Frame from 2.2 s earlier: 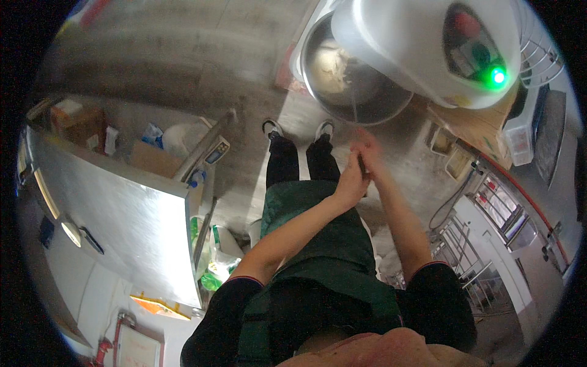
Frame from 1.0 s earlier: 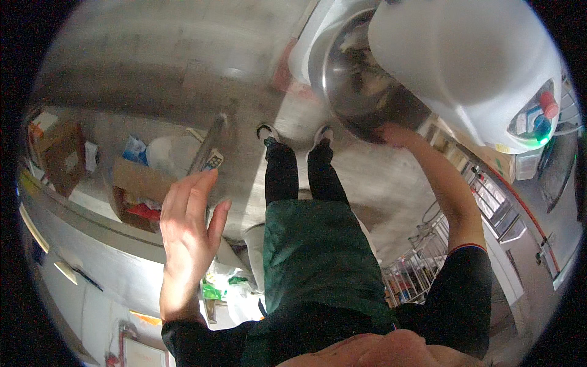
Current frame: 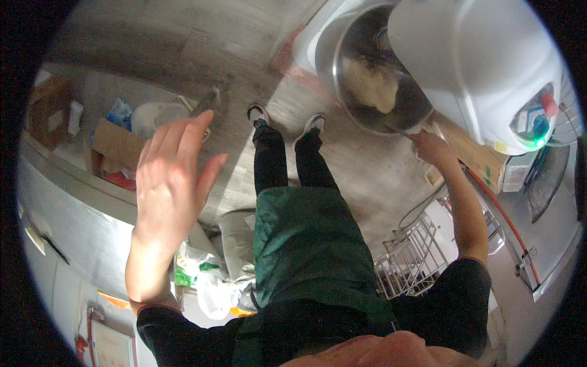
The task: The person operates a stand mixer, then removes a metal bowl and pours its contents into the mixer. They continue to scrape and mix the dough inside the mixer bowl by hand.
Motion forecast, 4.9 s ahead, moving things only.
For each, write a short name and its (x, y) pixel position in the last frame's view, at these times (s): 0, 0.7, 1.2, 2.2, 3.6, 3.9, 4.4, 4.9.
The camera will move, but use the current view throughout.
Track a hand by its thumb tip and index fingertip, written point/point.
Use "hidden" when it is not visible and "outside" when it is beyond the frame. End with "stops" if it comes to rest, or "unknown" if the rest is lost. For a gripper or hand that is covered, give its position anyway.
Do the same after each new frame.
right hand: (421, 149)/(416, 138) (397, 129)/(397, 126) (391, 108)/(390, 106) (381, 104)/(380, 97) (417, 140)/(412, 134) (409, 123)/(411, 120) (414, 117)/(415, 114) (410, 115)/(413, 114)

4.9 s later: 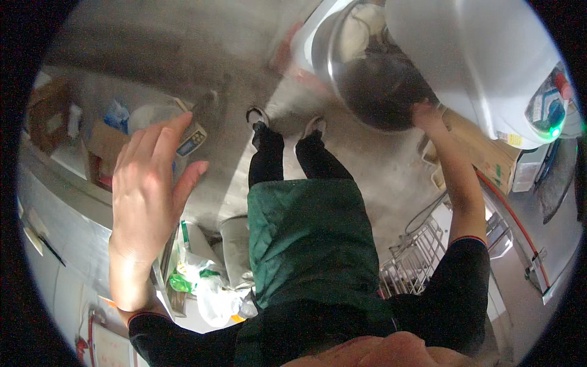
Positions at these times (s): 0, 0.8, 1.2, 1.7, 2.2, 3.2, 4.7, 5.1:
long metal spatula with wooden handle: hidden hidden (387, 121) (383, 119) (403, 122) hidden hidden (374, 116)
left hand: (191, 167)/(185, 116) (188, 165)/(180, 112) (194, 167)/(186, 115) (198, 155)/(188, 111) (192, 149)/(181, 111) (190, 161)/(181, 113) (193, 170)/(179, 117) (195, 165)/(183, 114)
right hand: (413, 111)/(416, 111) (403, 126)/(401, 121) (395, 127)/(391, 122) (397, 130)/(390, 125) (421, 140)/(415, 135) (407, 121)/(407, 117) (394, 111)/(392, 106) (392, 134)/(389, 128)

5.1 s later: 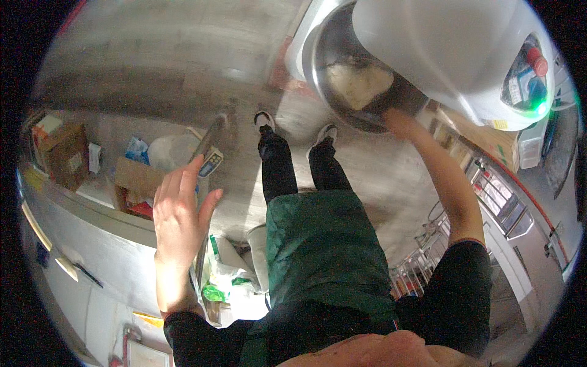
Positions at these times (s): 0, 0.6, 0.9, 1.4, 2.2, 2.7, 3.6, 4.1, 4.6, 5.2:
long metal spatula with wooden handle: (374, 116) (375, 102) (373, 108) (371, 140) (401, 163) (402, 142) hidden hidden hidden (400, 135)
left hand: (214, 193)/(197, 156) (208, 188)/(194, 157) (211, 180)/(199, 152) (362, 189)/(353, 173) (373, 112)/(375, 117) (342, 139)/(340, 140) (199, 171)/(185, 152) (204, 174)/(190, 153) (204, 174)/(190, 153) (241, 173)/(229, 155)
right hand: (394, 130)/(391, 124) (393, 110)/(386, 102) (396, 133)/(390, 119) (386, 169)/(382, 152) (410, 194)/(412, 175) (413, 159)/(410, 146) (392, 128)/(394, 123) (404, 120)/(405, 117) (398, 121)/(397, 121) (403, 146)/(402, 143)

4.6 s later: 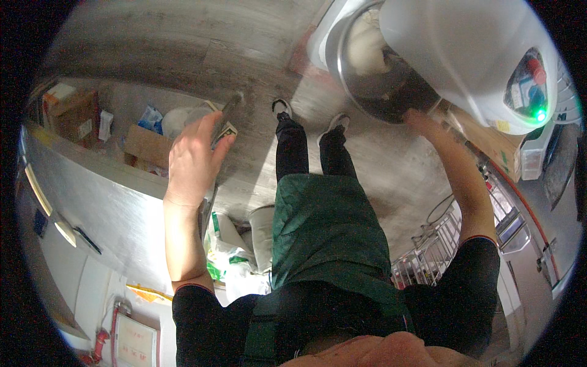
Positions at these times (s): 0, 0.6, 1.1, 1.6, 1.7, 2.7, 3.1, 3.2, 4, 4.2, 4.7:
long metal spatula with wooden handle: hidden (410, 130) (416, 162) (442, 173) (447, 169) (133, 242) (125, 226) (121, 231) (121, 261) stops
left hand: (227, 137)/(217, 115) (265, 138)/(257, 119) (393, 123)/(385, 120) (413, 98)/(398, 94) (428, 115)/(420, 125) (131, 215)/(135, 201) (117, 213)/(120, 209) (113, 218)/(116, 216) (162, 206)/(132, 206) (202, 187)/(170, 171) (197, 205)/(171, 190)
right hand: (410, 118)/(408, 118) (412, 141)/(412, 138) (428, 194)/(434, 178) (440, 201)/(449, 187) (441, 196)/(450, 181) (405, 149)/(406, 138) (403, 183)/(409, 175) (398, 186)/(404, 179) (395, 148)/(396, 145) (387, 136)/(387, 134) (380, 87)/(401, 71)

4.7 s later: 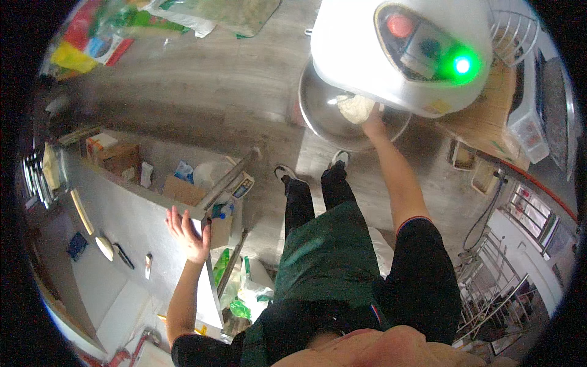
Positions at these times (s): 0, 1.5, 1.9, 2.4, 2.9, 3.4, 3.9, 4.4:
left hand: (206, 225)/(186, 210) (207, 225)/(186, 209) (212, 216)/(192, 200) (211, 208)/(193, 192) (212, 207)/(194, 192) unknown
right hand: (366, 121)/(381, 101) (334, 121)/(325, 108) (359, 148)/(359, 147) (386, 135)/(378, 143) (396, 132)/(390, 134) (395, 131)/(390, 129) (381, 133)/(379, 127) (381, 130)/(382, 124)

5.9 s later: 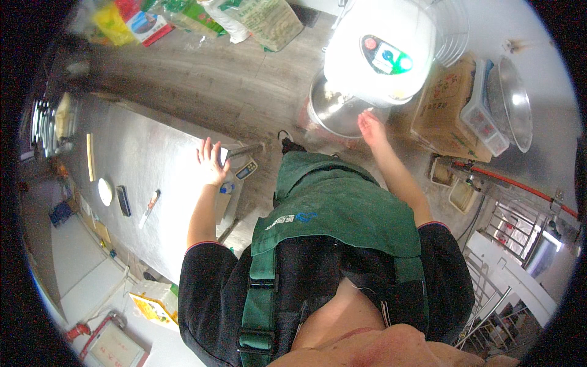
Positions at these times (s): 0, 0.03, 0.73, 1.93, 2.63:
right hand: (365, 114)/(365, 111) (365, 114)/(365, 110) (365, 114)/(366, 114) (371, 116)/(363, 115) (393, 184)/(390, 187)

